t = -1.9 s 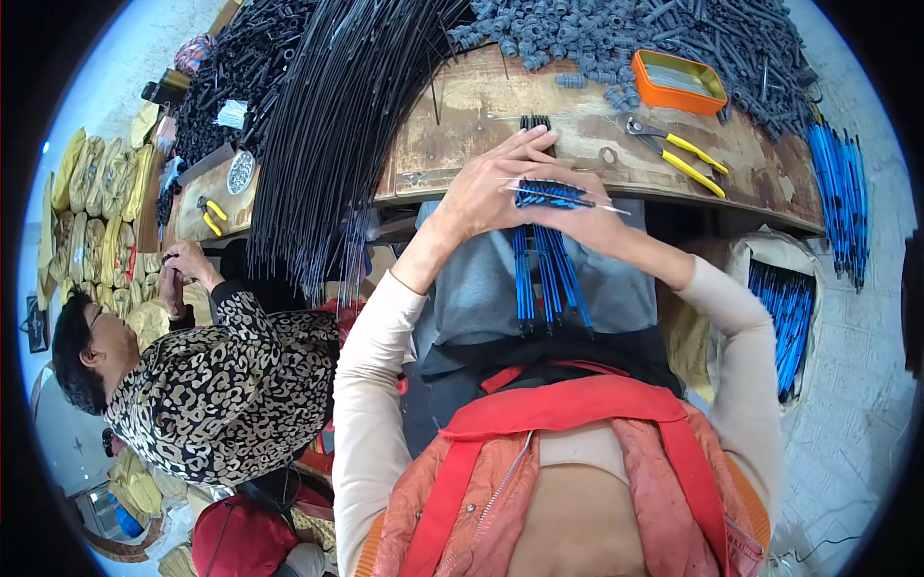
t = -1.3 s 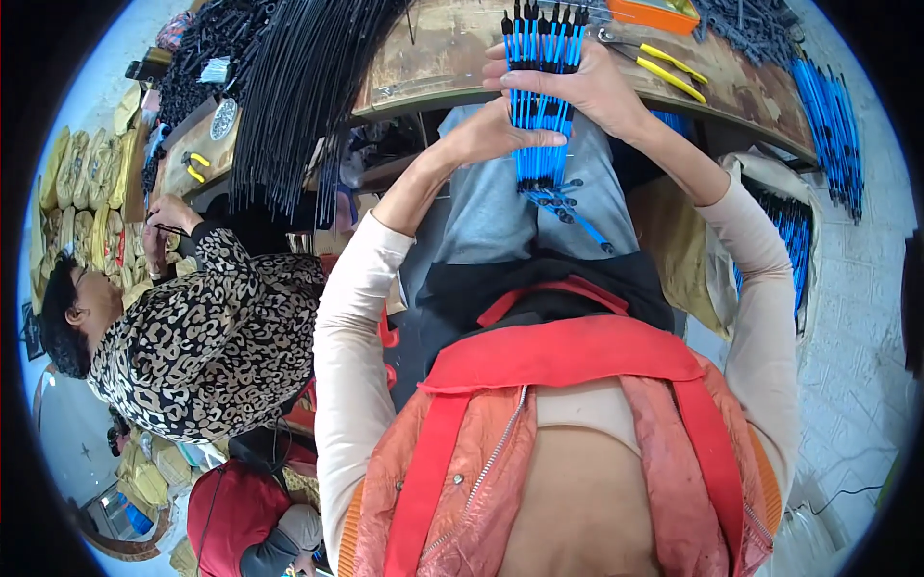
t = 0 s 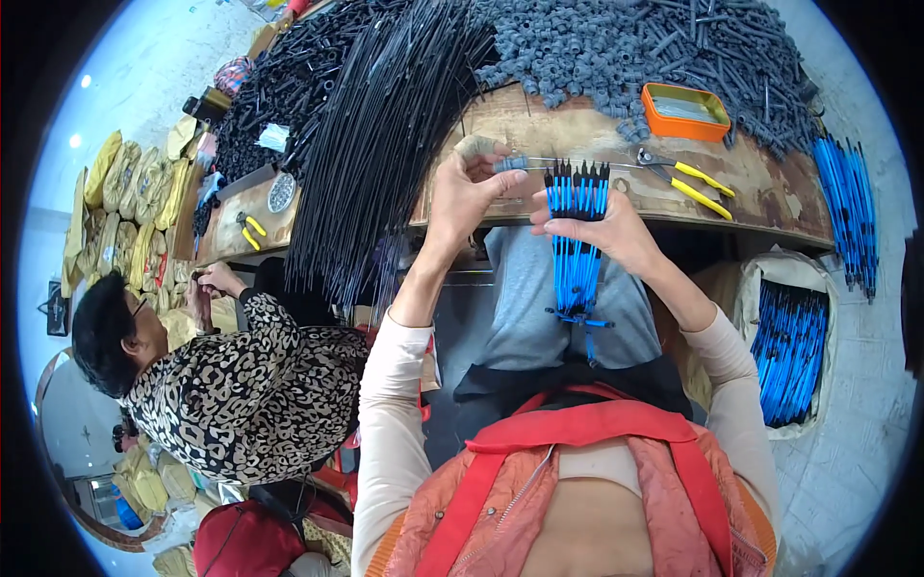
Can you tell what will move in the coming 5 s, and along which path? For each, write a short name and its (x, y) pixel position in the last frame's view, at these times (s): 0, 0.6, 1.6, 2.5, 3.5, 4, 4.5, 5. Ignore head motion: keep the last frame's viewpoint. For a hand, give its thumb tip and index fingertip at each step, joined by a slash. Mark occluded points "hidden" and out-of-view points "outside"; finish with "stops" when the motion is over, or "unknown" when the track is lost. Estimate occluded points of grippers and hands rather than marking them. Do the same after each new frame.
grey plastic umbrella hub: (510, 164) (512, 145) (524, 139) (526, 140) (517, 138) (526, 141) (529, 139) (543, 138)
left hand: (520, 174)/(511, 151) (505, 144)/(505, 120) (508, 146)/(515, 126) (538, 162)/(516, 130) (522, 157)/(507, 132) (528, 160)/(513, 133) (531, 160)/(518, 134) (539, 153)/(538, 135)
right hand: (552, 229)/(541, 203) (551, 217)/(546, 198) (553, 207)/(544, 193) (552, 211)/(541, 205) (566, 210)/(562, 182) (565, 204)/(554, 191) (563, 206)/(553, 196) (569, 201)/(557, 200)

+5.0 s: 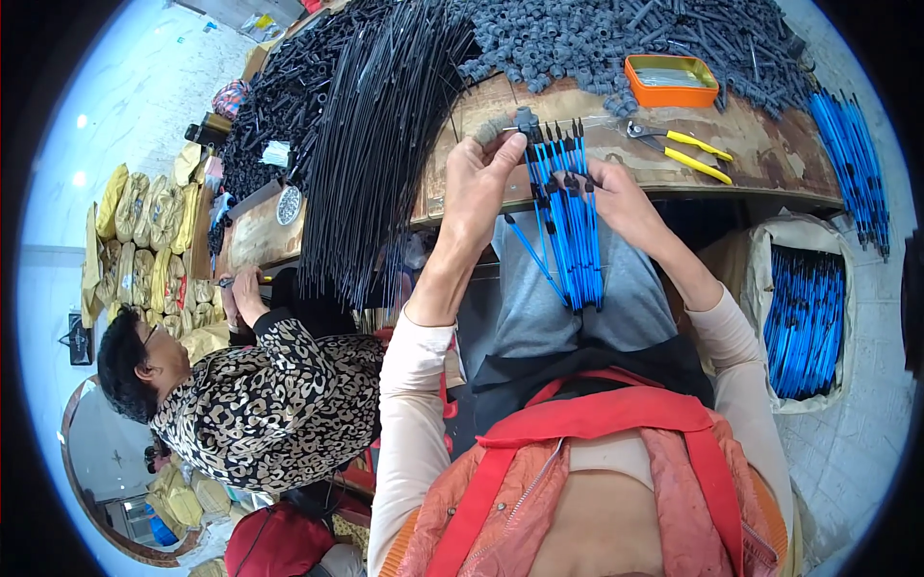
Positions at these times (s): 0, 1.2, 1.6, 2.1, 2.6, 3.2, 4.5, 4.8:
bundle of blue umbrella ribs: (569, 219) (564, 233) (561, 243) (573, 261) (566, 284) (561, 299) (546, 301) (537, 306)
grey plastic umbrella hub: (527, 123) (519, 145) (516, 159) (529, 188) (522, 200) (508, 211) (496, 212) (496, 218)
left hand: (524, 138)/(523, 121) (509, 158)/(525, 143) (500, 173)/(524, 151) (513, 194)/(537, 166) (518, 221)/(521, 207) (516, 232)/(524, 211) (498, 219)/(524, 202) (490, 228)/(522, 209)
right hand: (562, 182)/(551, 183) (569, 213)/(540, 207) (562, 226)/(543, 227) (572, 250)/(563, 255) (571, 263)/(558, 266) (553, 277)/(555, 284) (555, 282)/(548, 271) (546, 287)/(537, 282)

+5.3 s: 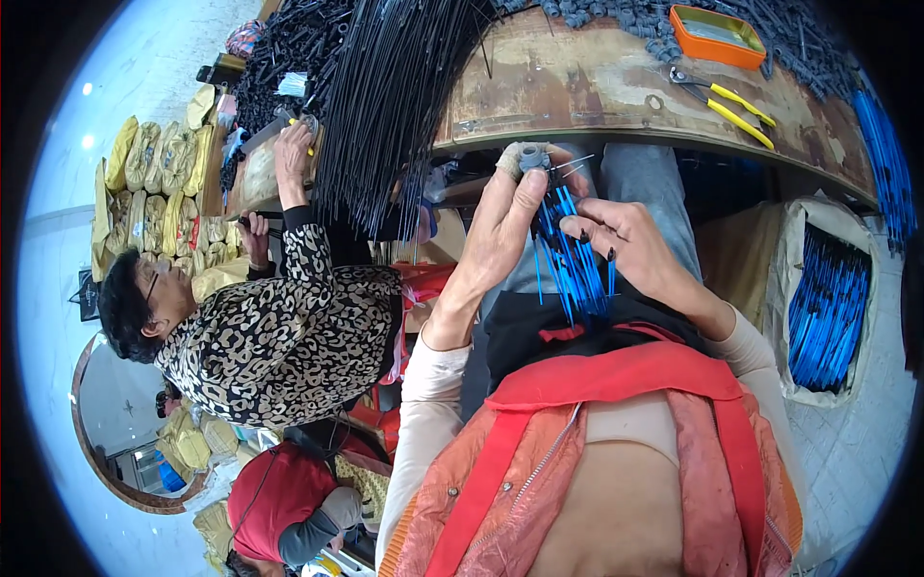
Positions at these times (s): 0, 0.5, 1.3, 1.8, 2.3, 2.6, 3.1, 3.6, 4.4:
bundle of blue umbrella ribs: (570, 248) (558, 256) (557, 261) (551, 257) (549, 255) (537, 261) (522, 276) (512, 280) (492, 295)
grey plastic umbrella hub: (533, 160) (516, 178) (520, 171) (511, 171) (500, 178) (485, 191) (468, 213) (459, 220) (421, 258)
left hand: (542, 170)/(563, 161) (547, 187)/(546, 173) (541, 183)/(545, 168) (529, 182)/(537, 167) (516, 181)/(524, 177) (501, 192)/(510, 187) (511, 236)/(500, 200) (499, 226)/(490, 209) (461, 267)/(455, 250)
right hand: (575, 225)/(577, 235) (559, 238)/(560, 240) (569, 244)/(576, 231) (570, 253)/(552, 210) (562, 243)/(555, 212) (549, 241)/(545, 222) (530, 250)/(524, 237) (525, 258)/(517, 249) (490, 272)/(479, 253)

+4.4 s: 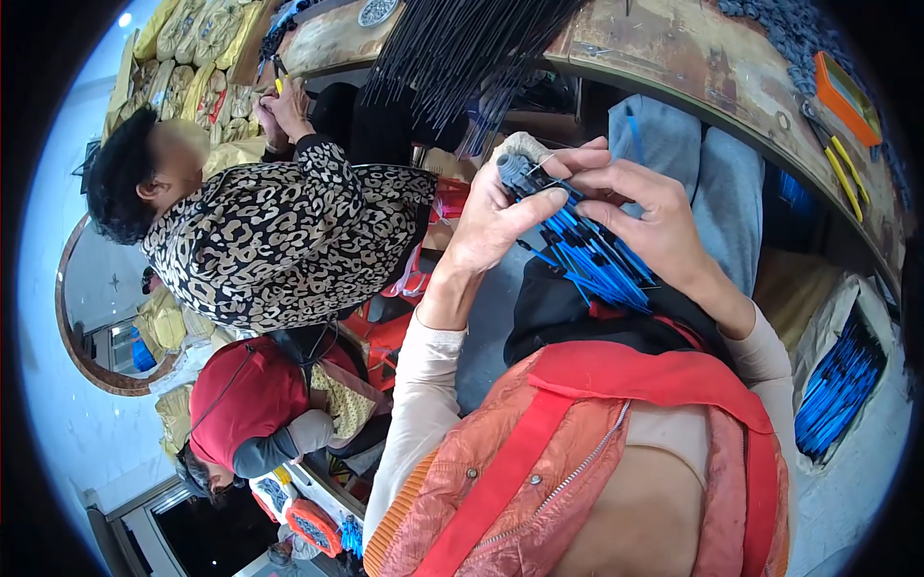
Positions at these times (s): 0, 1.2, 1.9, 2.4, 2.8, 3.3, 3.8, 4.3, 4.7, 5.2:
bundle of blue umbrella ribs: (583, 242) (696, 264) (698, 230) (654, 259) (641, 259) (648, 268) (657, 257) (659, 266) (671, 283) (683, 267)
grey plastic umbrella hub: (517, 172) (718, 207) (709, 161) (670, 182) (654, 178) (664, 196) (668, 173) (681, 185) (695, 227) (711, 204)
yellow-handled pliers: (837, 162) (836, 157) (868, 156) (776, 262) (734, 294) (761, 301) (763, 257) (768, 207) (775, 284) (781, 267)
left hand: (564, 199)/(560, 177) (728, 247)/(731, 229) (729, 198)/(725, 186) (698, 218)/(695, 206) (677, 226)/(676, 201) (682, 241)/(688, 217) (699, 215)/(691, 199) (702, 228)/(699, 206) (705, 267)/(707, 238) (742, 272)/(749, 214)
right hand: (585, 215)/(579, 190) (837, 210)/(847, 189) (858, 172)/(860, 155) (766, 270)/(738, 228) (724, 308)/(690, 270) (749, 317)/(707, 294) (764, 264)/(744, 195) (794, 223)/(757, 158) (769, 323)/(762, 258) (783, 318)/(786, 260)

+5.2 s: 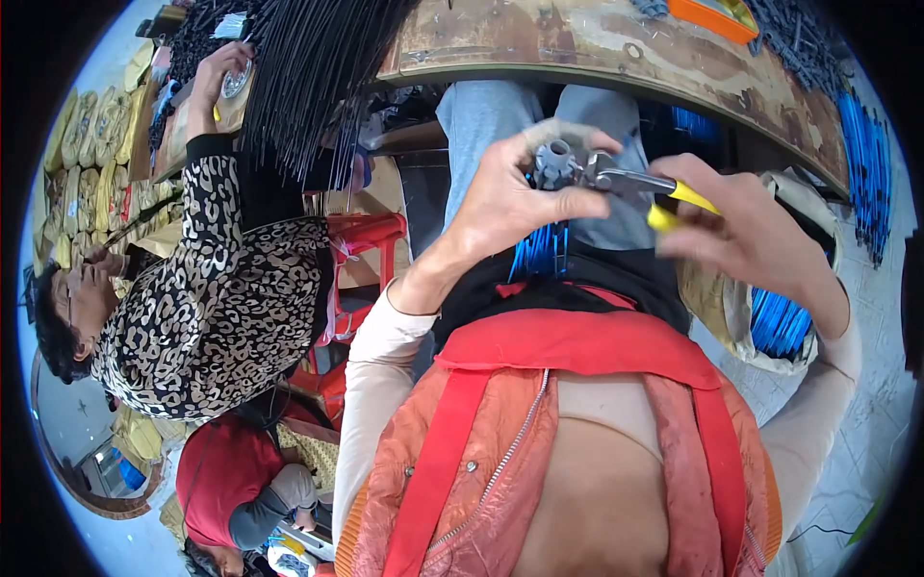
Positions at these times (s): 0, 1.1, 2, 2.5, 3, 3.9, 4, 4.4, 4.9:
bundle of blue umbrella ribs: (544, 231) (567, 261) (543, 246) (538, 278) (541, 253) (498, 161) (497, 154) (538, 218) (551, 209)
grey plastic umbrella hub: (556, 159) (562, 202) (521, 179) (526, 209) (532, 174) (491, 87) (491, 83) (545, 148) (554, 134)
yellow-handled pliers: (657, 193) (647, 239) (630, 222) (623, 269) (630, 234) (584, 130) (580, 117) (638, 217) (639, 164)
left hand: (611, 214)/(604, 154) (613, 251)/(591, 209) (571, 205)/(557, 193) (570, 255)/(572, 224) (573, 226)/(574, 190) (532, 129)/(527, 94) (531, 125)/(527, 89) (573, 196)/(578, 140) (596, 183)/(589, 128)
right hand: (681, 243)/(663, 184) (662, 247)/(670, 281) (634, 247)/(619, 228) (628, 289)/(619, 245) (636, 252)/(621, 195) (614, 149)/(566, 93) (612, 139)/(566, 81) (630, 267)/(611, 203) (649, 206)/(645, 167)

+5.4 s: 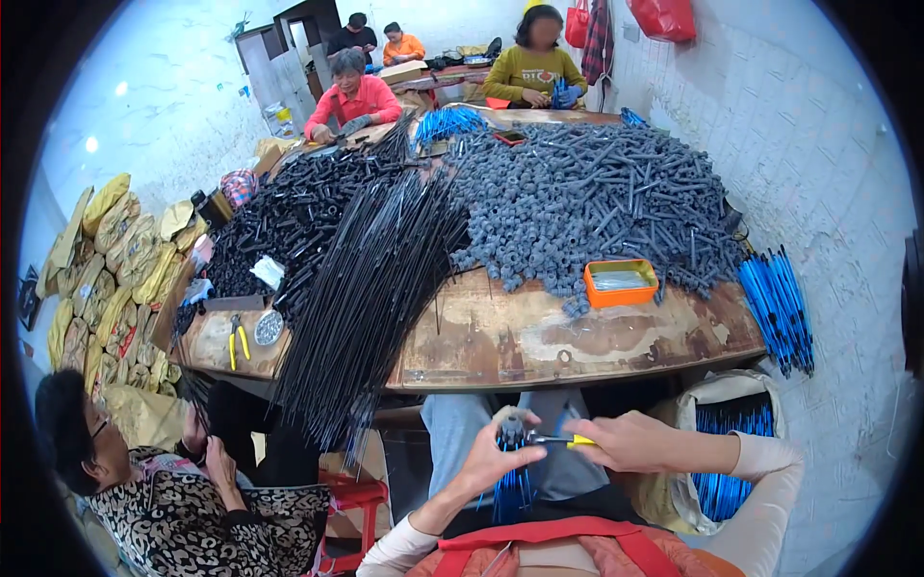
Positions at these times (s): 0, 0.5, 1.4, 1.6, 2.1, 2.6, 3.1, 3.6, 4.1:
bundle of blue umbrella ribs: (513, 483) (509, 493) (497, 510) (500, 513) (507, 504) (502, 483) (436, 468) (424, 443) (532, 427)
grey plastic umbrella hub: (511, 430) (507, 443) (492, 471) (497, 473) (502, 466) (488, 432) (390, 364) (386, 335) (439, 366)
yellow-handled pliers: (569, 440) (570, 456) (549, 501) (554, 504) (573, 478) (568, 462) (638, 340) (652, 357) (652, 357)
left hand: (542, 454)/(532, 423) (540, 469)/(533, 430) (530, 505)/(514, 482) (534, 510)/(518, 484) (532, 486)/(514, 471) (518, 443)/(514, 437) (409, 367)/(423, 369) (389, 323)/(412, 338) (436, 353)/(460, 366)
right hand: (580, 462)/(576, 430) (584, 464)/(580, 438) (561, 502)/(572, 512) (567, 500)/(580, 520) (559, 493)/(593, 497) (553, 473)/(555, 452) (626, 354)/(631, 326) (551, 481)/(525, 448) (545, 465)/(556, 416)

